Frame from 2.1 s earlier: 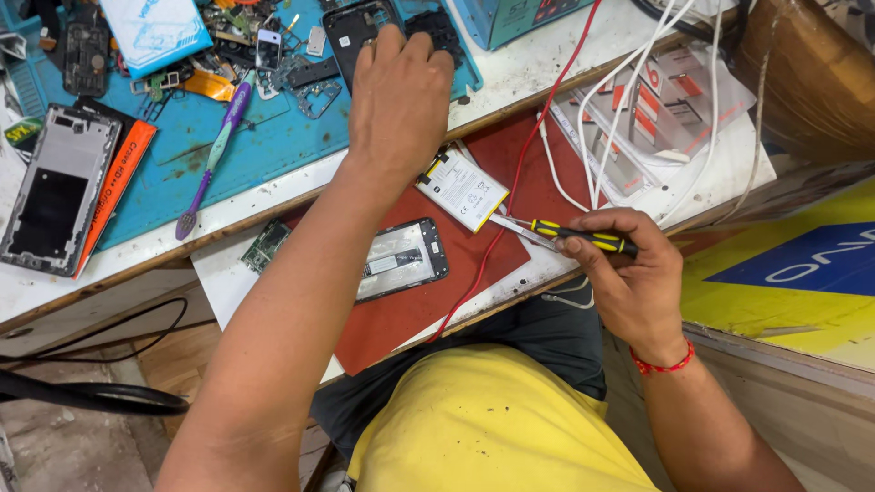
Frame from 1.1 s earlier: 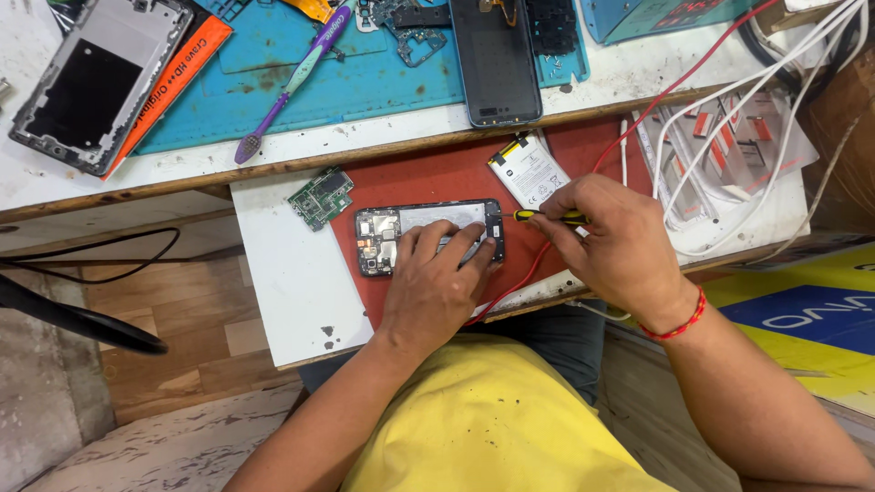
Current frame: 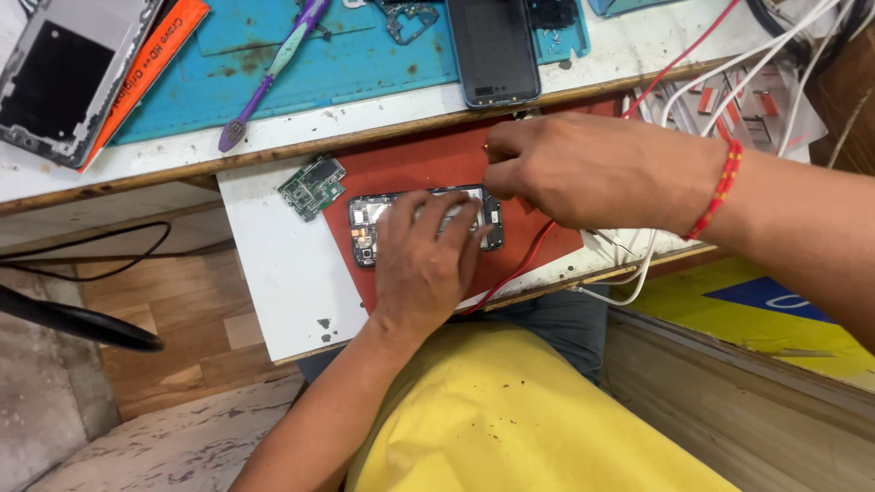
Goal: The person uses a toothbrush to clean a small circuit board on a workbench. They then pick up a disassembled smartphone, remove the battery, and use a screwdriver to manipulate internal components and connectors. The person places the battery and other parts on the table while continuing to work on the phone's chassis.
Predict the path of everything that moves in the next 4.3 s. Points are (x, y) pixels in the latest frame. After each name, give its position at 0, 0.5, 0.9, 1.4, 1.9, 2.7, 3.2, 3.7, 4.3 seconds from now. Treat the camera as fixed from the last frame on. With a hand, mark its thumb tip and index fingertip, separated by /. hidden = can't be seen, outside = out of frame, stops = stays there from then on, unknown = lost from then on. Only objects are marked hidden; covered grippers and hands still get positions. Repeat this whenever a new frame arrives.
yellow and black screwdriver: (489, 153) (503, 193) (504, 198) (500, 192) (605, 205) (655, 241) (599, 237) (563, 249) (532, 244)
opened smartphone chassis: (424, 224) (403, 236) (403, 236) (431, 233) (452, 236) (533, 223) (533, 223) (442, 226) (439, 228)
left hand: (480, 232)/(474, 205) (521, 198)/(514, 168) (516, 196)/(507, 174) (483, 219)/(484, 200) (482, 213)/(479, 210) (531, 45)/(539, 36) (520, 169)/(520, 160) (490, 257)/(499, 239) (492, 257)/(502, 236)
right hand: (523, 202)/(512, 180) (482, 251)/(466, 100) (490, 255)/(474, 103) (519, 190)/(499, 177) (600, 215)/(617, 190) (652, 250)/(664, 233) (600, 244)/(615, 233) (570, 256)/(585, 248) (553, 267)/(553, 253)

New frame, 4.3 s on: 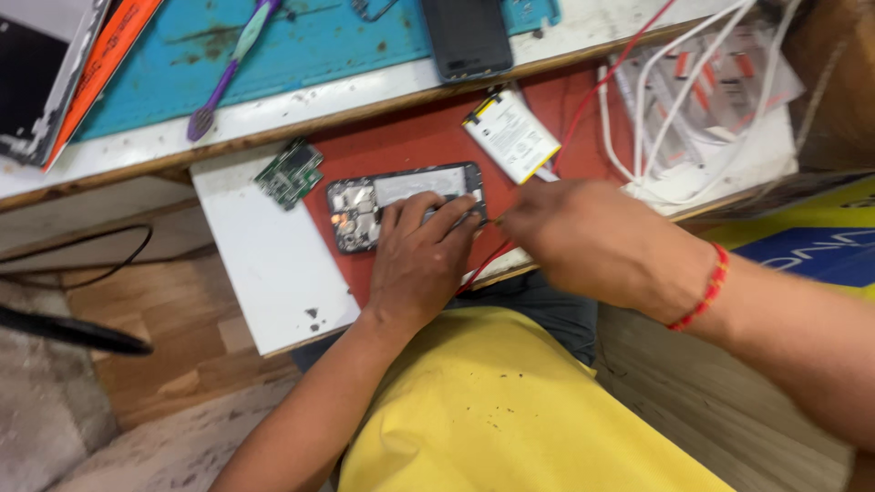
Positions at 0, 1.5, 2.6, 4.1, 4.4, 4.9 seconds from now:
yellow and black screwdriver: (503, 220) (487, 217) (538, 212) (538, 215) (520, 217) (506, 214)
opened smartphone chassis: (406, 205) (369, 242) (405, 209) stops
left hand: (467, 237)/(476, 216) (499, 224)/(499, 205) (467, 235)/(471, 230) (472, 233)/(472, 217) (474, 235)/(475, 218) (479, 235)/(477, 219)
right hand: (525, 242)/(525, 229) (463, 300)/(453, 126) (544, 222)/(546, 203) (543, 224)/(548, 209) (540, 227)/(527, 217) (520, 219)/(516, 186)

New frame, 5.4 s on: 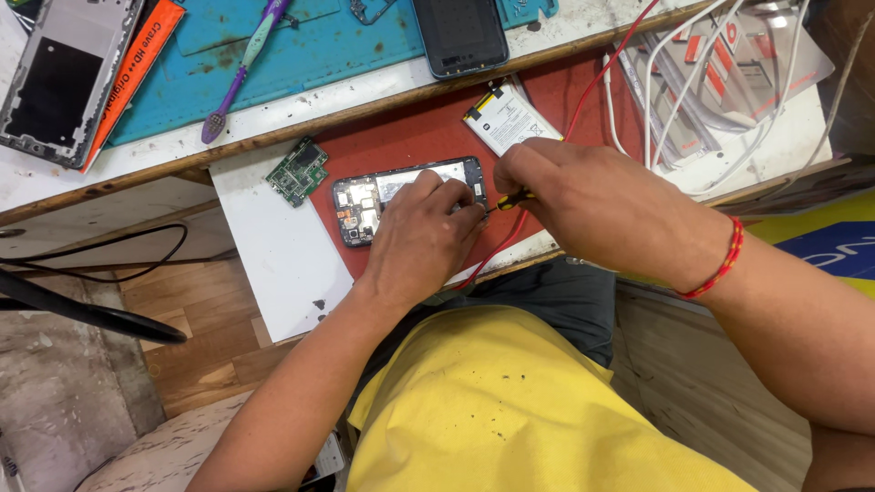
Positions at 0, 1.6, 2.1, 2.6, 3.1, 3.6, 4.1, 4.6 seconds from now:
yellow and black screwdriver: (511, 200) (607, 225) (604, 221) (549, 216) (520, 220) (494, 216) (497, 214) (500, 211)
opened smartphone chassis: (407, 200) (441, 196) (441, 196) (441, 196) (408, 205) (415, 203) stops
left hand: (480, 224)/(478, 216) outside (521, 10)/(514, 1) (461, 157)/(471, 142) (462, 232)/(460, 222) (461, 231)/(464, 222) stops
right hand: (526, 206)/(510, 191) (620, 234)/(627, 220) (617, 231)/(630, 217) (547, 220)/(562, 212) (518, 228)/(536, 213) (527, 214)/(505, 203) (509, 224)/(505, 193) (517, 215)/(507, 179)

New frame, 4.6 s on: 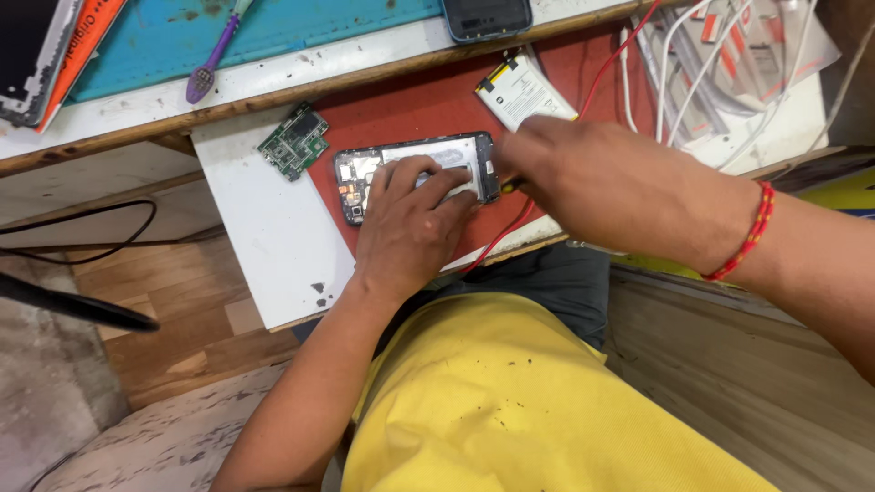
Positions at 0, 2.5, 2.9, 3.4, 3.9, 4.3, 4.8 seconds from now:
yellow and black screwdriver: (510, 184) (564, 179) (536, 189) stops
opened smartphone chassis: (416, 176) (442, 174) (406, 180) (396, 188) stops
metal tweezers: (565, 160) (565, 160) (559, 158) (666, 189) (571, 230) (570, 226) (570, 219)
left hand: (468, 208)/(470, 194) (552, 8)/outside (472, 225)/(443, 133) (466, 218)/(435, 147) stops
right hand: (529, 189)/(519, 149) (563, 201)/(562, 189) (581, 172)/(575, 148) (625, 182)/(656, 180) (534, 213)/(532, 203) (529, 209)/(527, 201) (523, 202)/(522, 195)

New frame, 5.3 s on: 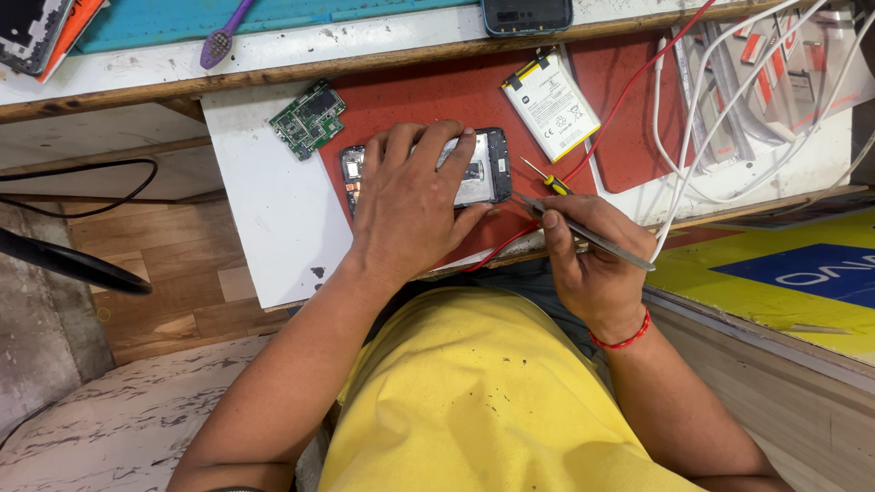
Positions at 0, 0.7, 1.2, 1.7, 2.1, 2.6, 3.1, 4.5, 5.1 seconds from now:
opened smartphone chassis: (424, 174) (424, 172) (425, 174) (429, 171) (422, 174) (427, 175) (425, 176) (425, 173) (454, 163)
metal tweezers: (588, 234) (534, 261) (547, 265) (545, 188) (525, 182) (658, 66) hidden (499, 177) (589, 157)
small black phone speaker cover: (500, 164) (500, 164) (500, 164) (503, 160) (515, 185) (613, 35) outside stops
left hand: (485, 212)/(465, 137) (494, 212)/(468, 138) (486, 214)/(484, 134) (491, 214)/(485, 122) (487, 213)/(480, 119) (493, 210)/(476, 123) (491, 208)/(468, 120) (487, 212)/(470, 125) (505, 205)/(481, 107)
right hand: (550, 210)/(550, 202) (516, 237)/(519, 230) (521, 238)/(528, 228) (508, 209)/(537, 183) (512, 190)/(520, 175) (614, 84)/(615, 89) (568, 81)/(573, 78) (503, 185)/(493, 143) (544, 161)/(537, 142)

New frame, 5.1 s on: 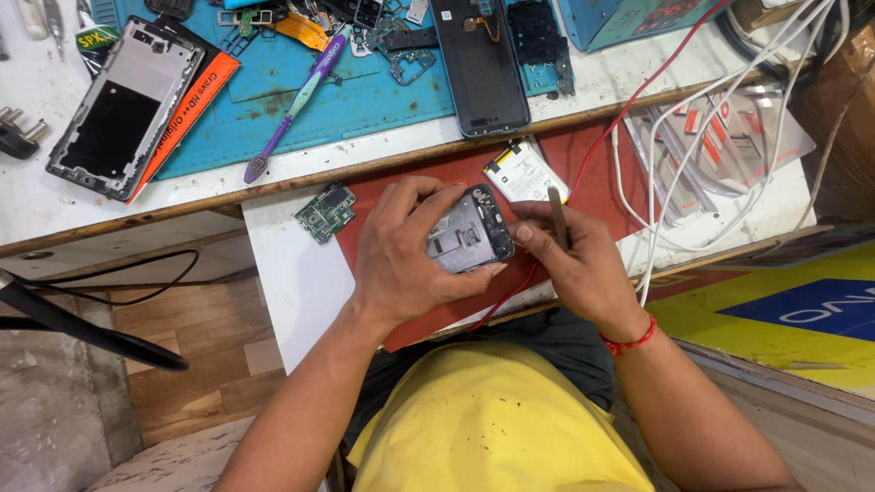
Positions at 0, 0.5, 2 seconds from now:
opened smartphone chassis: (446, 235) (463, 211) (478, 65)
metal tweezers: (558, 221) (592, 184) (624, 162)
left hand: (489, 267)/(461, 193) (425, 273)/(353, 207) (429, 78)/(440, 78)
right hand: (521, 227)/(515, 210) (545, 207)/(536, 201) (636, 172)/(625, 158)

